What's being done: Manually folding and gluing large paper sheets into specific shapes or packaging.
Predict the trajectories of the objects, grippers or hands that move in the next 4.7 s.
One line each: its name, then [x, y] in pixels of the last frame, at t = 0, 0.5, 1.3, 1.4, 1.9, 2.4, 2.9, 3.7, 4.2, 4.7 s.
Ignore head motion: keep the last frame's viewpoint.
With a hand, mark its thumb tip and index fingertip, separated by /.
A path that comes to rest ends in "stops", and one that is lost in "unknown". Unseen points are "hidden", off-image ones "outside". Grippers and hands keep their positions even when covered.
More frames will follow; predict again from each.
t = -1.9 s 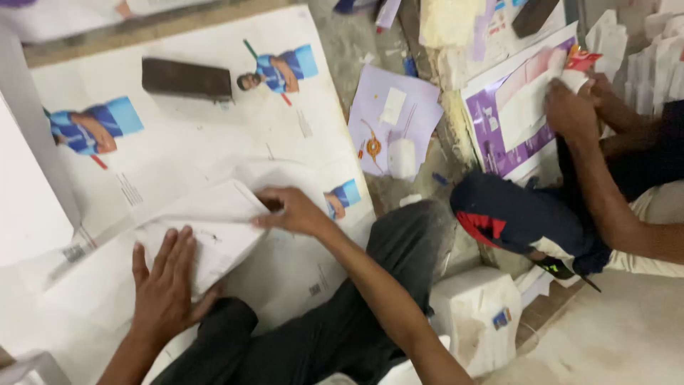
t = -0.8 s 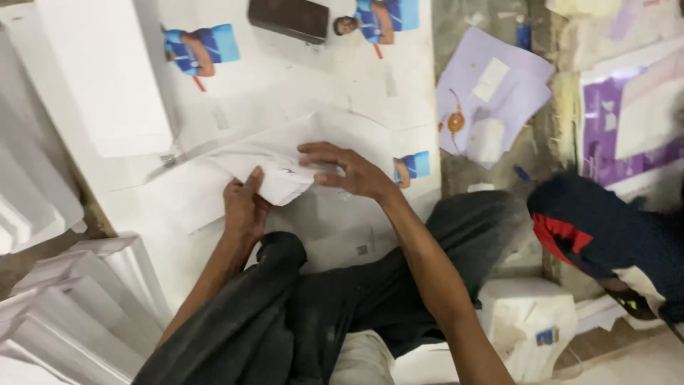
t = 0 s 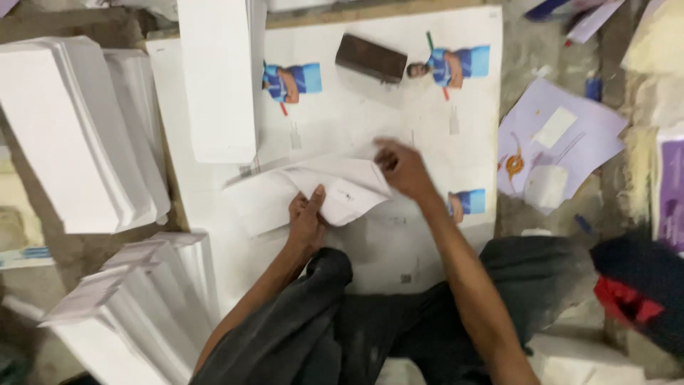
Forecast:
bundle of white envelopes: [310, 195] [303, 194] [311, 186] [316, 189] [315, 187] [316, 183] [315, 177] [312, 189] [319, 183] [316, 180]
left hand: [321, 189]/[324, 182] [310, 192]/[310, 179] [321, 190]/[321, 176] [324, 190]/[327, 180] [322, 188]/[326, 179] [322, 190]/[329, 180] [322, 185]/[325, 184] [323, 187]/[329, 173] [322, 192]/[327, 183] [324, 192]/[330, 187]
right hand: [376, 183]/[378, 158] [385, 167]/[367, 160] [377, 191]/[381, 164] [383, 173]/[390, 156] [376, 174]/[379, 153] [373, 193]/[377, 174] [375, 172]/[386, 149] [385, 167]/[389, 152] [375, 172]/[383, 132] [369, 195]/[373, 169]

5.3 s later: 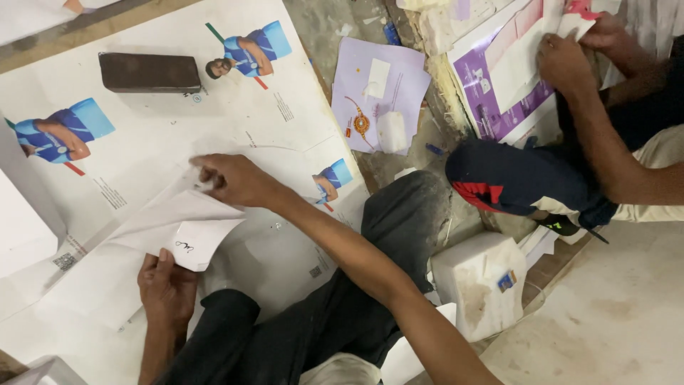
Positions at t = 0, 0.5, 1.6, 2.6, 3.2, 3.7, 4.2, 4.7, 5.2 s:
bundle of white envelopes: [150, 244] [157, 227] [159, 230] [152, 235] [162, 242] [176, 232] [165, 226] [156, 222] [141, 231]
left hand: [167, 250]/[172, 238] [167, 243]/[177, 245] [162, 248]/[163, 251] [162, 253]/[157, 232] [167, 246]/[162, 225] [174, 240]/[175, 217] [155, 240]/[155, 213] [153, 234]/[155, 210] [137, 249]/[139, 219]
right hand: [207, 196]/[196, 172] [213, 207]/[207, 173] [218, 233]/[212, 197] [201, 198]/[199, 158] [225, 214]/[221, 176] [221, 195]/[222, 180] [210, 183]/[195, 162] [216, 175]/[210, 166] [196, 209]/[198, 187]

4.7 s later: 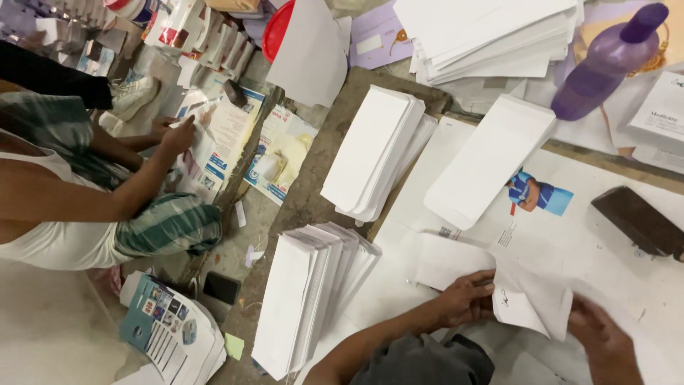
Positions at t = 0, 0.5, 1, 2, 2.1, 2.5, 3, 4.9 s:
bundle of white envelopes: [497, 280] [493, 276] [491, 274] [523, 307] [517, 309] [509, 304] [499, 293] [494, 323]
left hand: [493, 284]/[503, 275] [484, 280]/[497, 270] [489, 276]/[502, 274] [502, 297]/[505, 304] [509, 306]/[511, 295] [536, 321]/[554, 312] [551, 304]/[553, 286] [515, 326]/[515, 290]
right hand: [575, 310]/[572, 300] [540, 308]/[554, 300] [554, 293]/[558, 274] [560, 329]/[587, 320] [559, 330]/[569, 320] [542, 342]/[561, 340] outside outside

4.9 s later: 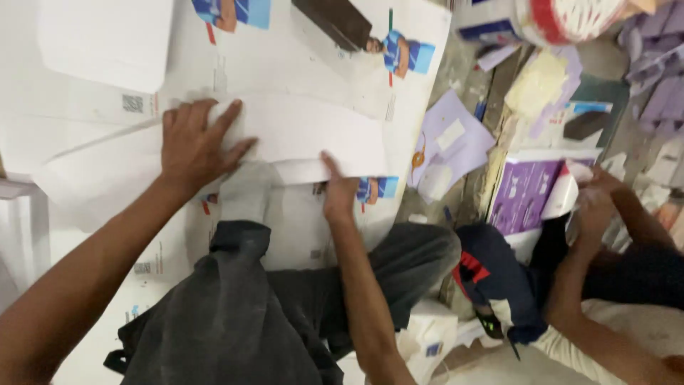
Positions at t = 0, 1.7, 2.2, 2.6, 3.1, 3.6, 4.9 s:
bundle of white envelopes: [230, 144] [312, 168] [263, 169] [262, 137] [260, 167] [298, 163] [228, 172]
left hand: [252, 144]/[236, 105] [180, 181]/[186, 146] [198, 139]/[194, 132] [240, 175]/[251, 127] [216, 149]/[212, 137] [283, 168]/[254, 138] [183, 94]/[194, 102]
right hand: [337, 180]/[341, 175] [427, 171]/[409, 145] [367, 169]/[342, 133] [289, 187]/[312, 125] [377, 183]/[362, 148] [366, 158]/[327, 158] [274, 207]/[289, 179]

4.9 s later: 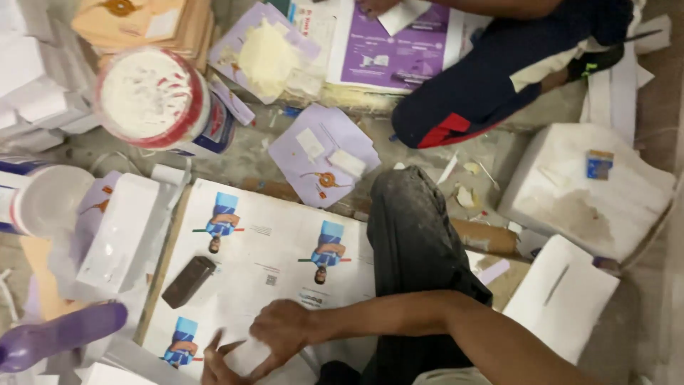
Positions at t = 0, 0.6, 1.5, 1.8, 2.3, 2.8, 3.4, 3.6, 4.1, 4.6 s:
bundle of white envelopes: [251, 358] [286, 355] [276, 343] [282, 322] [291, 318] [310, 288] [291, 308] [287, 308] [276, 304] [233, 319]
left hand: [206, 352]/[221, 338] outside/[271, 359] [247, 368]/[249, 345] [258, 334]/[259, 313] [258, 340]/[253, 317] [282, 348]/[265, 319] [230, 353]/[235, 351] [232, 350]/[235, 350] [250, 325]/[244, 308] [219, 352]/[209, 354]
right hand: [259, 369]/[271, 324] [268, 351]/[258, 316] [294, 230]/[291, 218] [286, 256]/[300, 251] [345, 284]/[342, 259] [284, 225]/[290, 205] [293, 251]/[277, 253] [289, 258]/[276, 249] [302, 333]/[278, 324] [296, 297]/[279, 290]

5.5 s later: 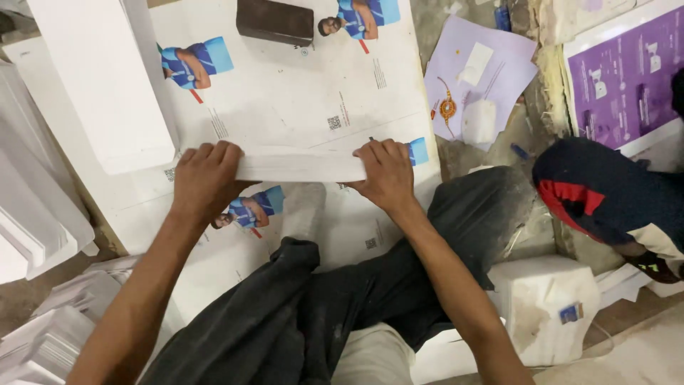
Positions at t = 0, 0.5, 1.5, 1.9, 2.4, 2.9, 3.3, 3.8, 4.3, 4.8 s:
bundle of white envelopes: [297, 166] [305, 152] [105, 100] stops
bundle of white envelopes: [19, 219] [19, 219] [19, 219] outside [44, 186] [333, 191] [332, 264] [323, 155] [335, 170] [335, 163]
left hand: [257, 185]/[241, 158] [250, 165]/[242, 135] [128, 74]/[114, 57] outside [97, 196]/[25, 195] [298, 212]/[291, 174] [194, 135]/[176, 92] [301, 179]/[315, 150] [293, 187]/[296, 165] [265, 221]/[285, 167]
right hand: [345, 184]/[357, 154] [361, 159]/[371, 129] [384, 15]/outside [385, 189]/[382, 181] [414, 197]/[420, 175] [378, 186]/[367, 156] [336, 262]/[335, 246] [377, 182]/[366, 157] [384, 175]/[371, 150] [409, 155]/[416, 131]

